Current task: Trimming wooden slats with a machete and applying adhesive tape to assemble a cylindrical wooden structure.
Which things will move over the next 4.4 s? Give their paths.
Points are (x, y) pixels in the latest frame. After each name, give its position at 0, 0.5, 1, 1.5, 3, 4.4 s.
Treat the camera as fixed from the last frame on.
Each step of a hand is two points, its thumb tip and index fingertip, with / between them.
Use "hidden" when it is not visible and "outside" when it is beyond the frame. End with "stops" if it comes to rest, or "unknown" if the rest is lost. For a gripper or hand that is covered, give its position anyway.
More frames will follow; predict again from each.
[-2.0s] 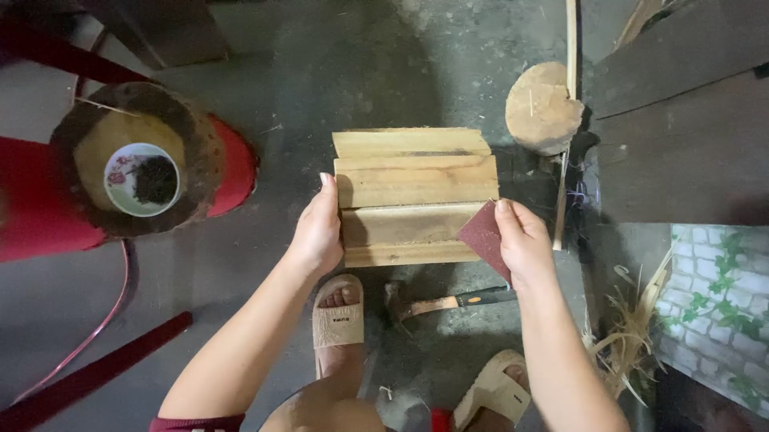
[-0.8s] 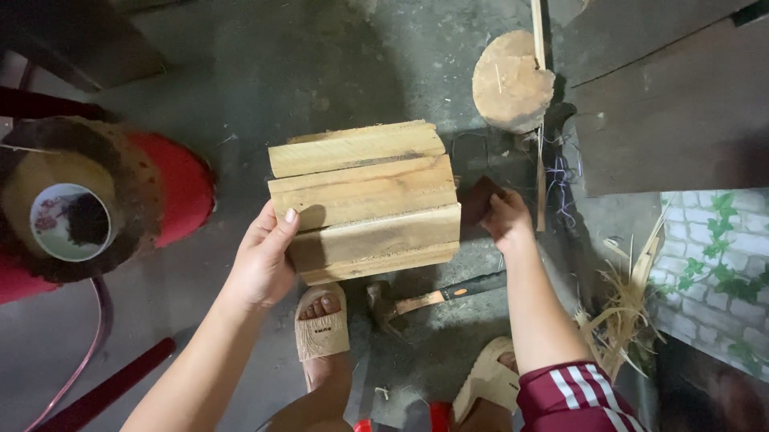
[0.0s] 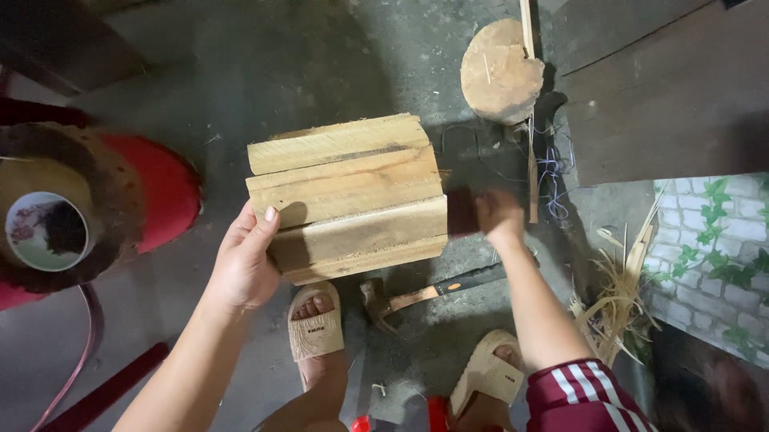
tangled purple string: (552, 180) (545, 167) (602, 128) hidden hidden hidden
round wooden disc: (501, 71) (501, 71) (501, 71) (501, 71) (706, 252) hidden
curved machete: hidden (550, 122) (550, 122) (550, 122) (550, 122) (556, 193)
left hand: (277, 204)/(286, 183) (271, 212)/(278, 185) (270, 221)/(282, 189) (268, 216)/(272, 187) (266, 221)/(274, 185) (272, 232)/(281, 198)
right hand: (476, 197)/(488, 196) (540, 176)/(553, 144) (638, 120)/(643, 122) (489, 184)/(514, 177) outside (559, 223)/(568, 217)

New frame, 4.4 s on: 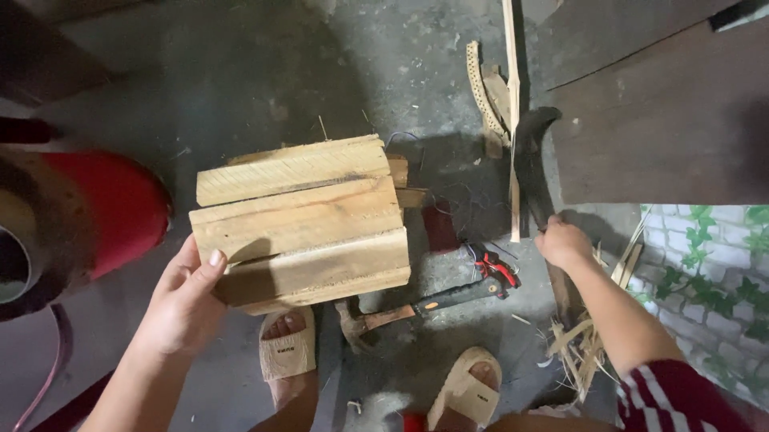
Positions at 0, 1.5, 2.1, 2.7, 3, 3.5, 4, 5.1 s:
curved machete: (541, 204) hidden (501, 220) stops
curved perforated strip: (482, 92) (488, 80) (519, 97) (517, 111) (542, 101) (545, 110) (457, 172) hidden
long bamboo strip: (514, 102) (526, 69) (539, 124) stops
flat wood scraps: (495, 108) (509, 87) (520, 117) (520, 117) (521, 116) (521, 114) (524, 136) (524, 136)
right hand: (543, 234)/(553, 228) (505, 121)/(529, 98) (539, 134)/(541, 139) (517, 146)/(538, 144) (550, 128)/(536, 137) (538, 143)/(531, 142) (463, 198)/(485, 188) (439, 235)/(446, 206)

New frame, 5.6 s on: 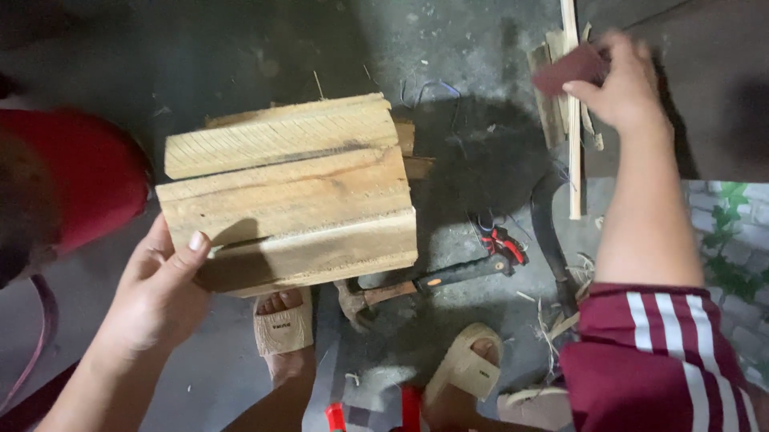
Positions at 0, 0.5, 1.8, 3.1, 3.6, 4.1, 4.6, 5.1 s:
slatted wooden cylinder: (288, 196) (289, 196) (322, 194) (325, 186) (320, 194) (335, 192) (337, 188) (323, 196)
dark red sandpaper piece: (568, 71) (557, 48) stops
left hand: (199, 242)/(216, 188) (200, 239)/(219, 184) (204, 208)/(235, 196) (180, 195)/(271, 202) (162, 192)/(267, 190) (176, 197)/(272, 193) (164, 177)/(248, 189) (142, 179)/(250, 187)
right hand: (569, 87)/(600, 46) (536, 159)/(532, 151) (461, 157)/(469, 155) (451, 186)/(431, 168) (439, 165)/(419, 173) (444, 170)/(435, 176) (449, 172)/(454, 180) (444, 184)/(442, 183)

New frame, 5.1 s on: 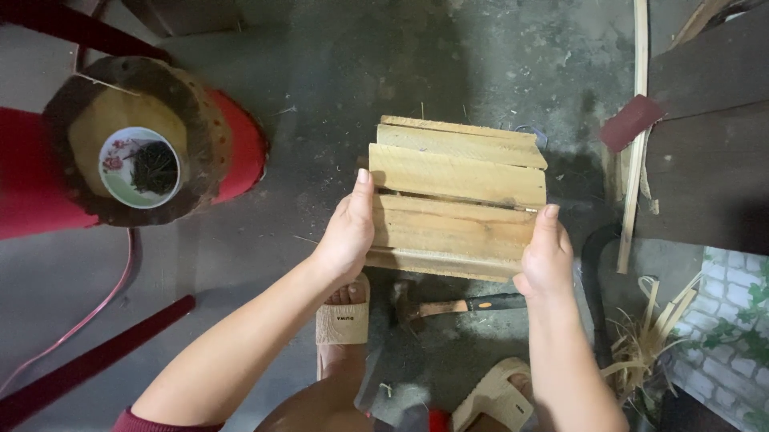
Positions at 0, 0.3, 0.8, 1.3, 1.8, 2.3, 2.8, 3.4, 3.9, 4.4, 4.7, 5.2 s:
slatted wooden cylinder: (457, 199) (455, 200) (451, 200) (456, 202) (449, 202) (445, 202) (453, 207) (456, 220) (439, 183) stops
curved machete: (598, 312) (598, 312) (598, 312) (598, 312) (598, 312) (589, 305) (613, 302) (454, 273) (429, 263) (423, 256) (509, 217) (439, 244)
left hand: (373, 152)/(407, 180) (382, 158)/(417, 191) (342, 136)/(380, 177) (364, 152)/(377, 188) (400, 170)/(406, 178) (372, 165)/(396, 183) (382, 195)/(400, 208) (386, 237)/(412, 246) (365, 221)/(392, 198) (368, 226)/(389, 202) (365, 233)/(385, 220) (360, 226)/(388, 217)
right hand: (555, 209)/(536, 212) (555, 208)/(528, 202) (547, 200)/(519, 200) (555, 202)/(522, 202) (567, 207)/(529, 208) (578, 322)/(601, 316) (603, 336)/(611, 332) (505, 314)/(506, 306) (472, 307)/(480, 282) (469, 295)/(479, 273) (530, 269)/(546, 255) (471, 291)/(485, 270)

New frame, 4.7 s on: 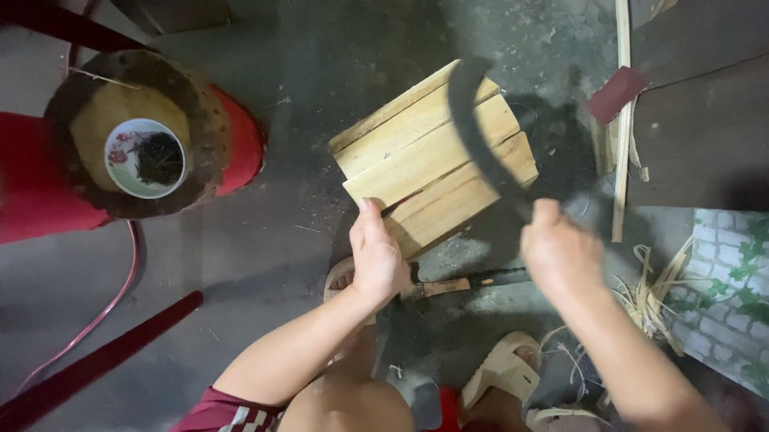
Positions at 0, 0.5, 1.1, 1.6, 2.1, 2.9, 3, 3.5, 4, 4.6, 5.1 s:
curved machete: (505, 185) (439, 217) (426, 229) (481, 196) (486, 187) (489, 192) (488, 192) (577, 186) (540, 222) stops
left hand: (366, 212)/(384, 199) (361, 204)/(387, 194) (365, 194)/(397, 187) (359, 201)/(386, 198) (362, 204)/(386, 204) stops
right hand: (527, 232)/(542, 219) (473, 259)/(484, 239) (469, 259)/(479, 245) (497, 241)/(512, 223) (525, 222)/(533, 210) (504, 226)/(509, 221) (501, 228)/(504, 226) (562, 215)/(568, 213) (521, 224)/(535, 222) stops

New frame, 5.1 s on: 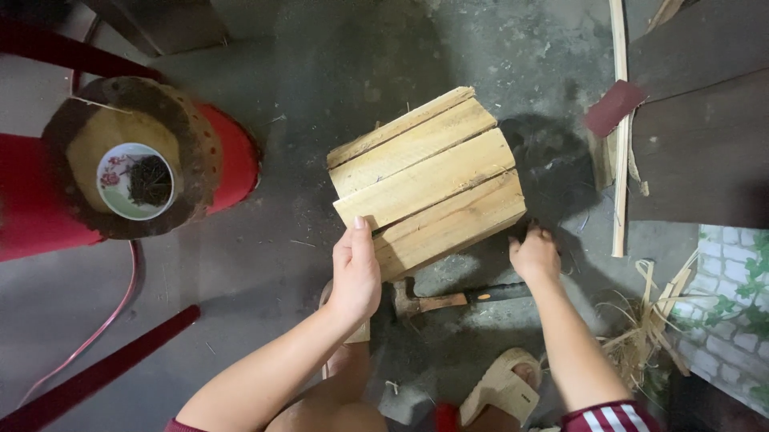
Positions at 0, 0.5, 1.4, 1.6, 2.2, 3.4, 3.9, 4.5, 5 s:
curved machete: (533, 240) (522, 290) stops
right hand: (515, 240)/(532, 234) (480, 194)/(473, 186) (473, 180)/(468, 183) (475, 180)/(470, 183) (461, 192)/(460, 189) (478, 183)/(473, 181) (561, 147)/(547, 149) (501, 192)/(495, 191) (557, 171)/(547, 170)

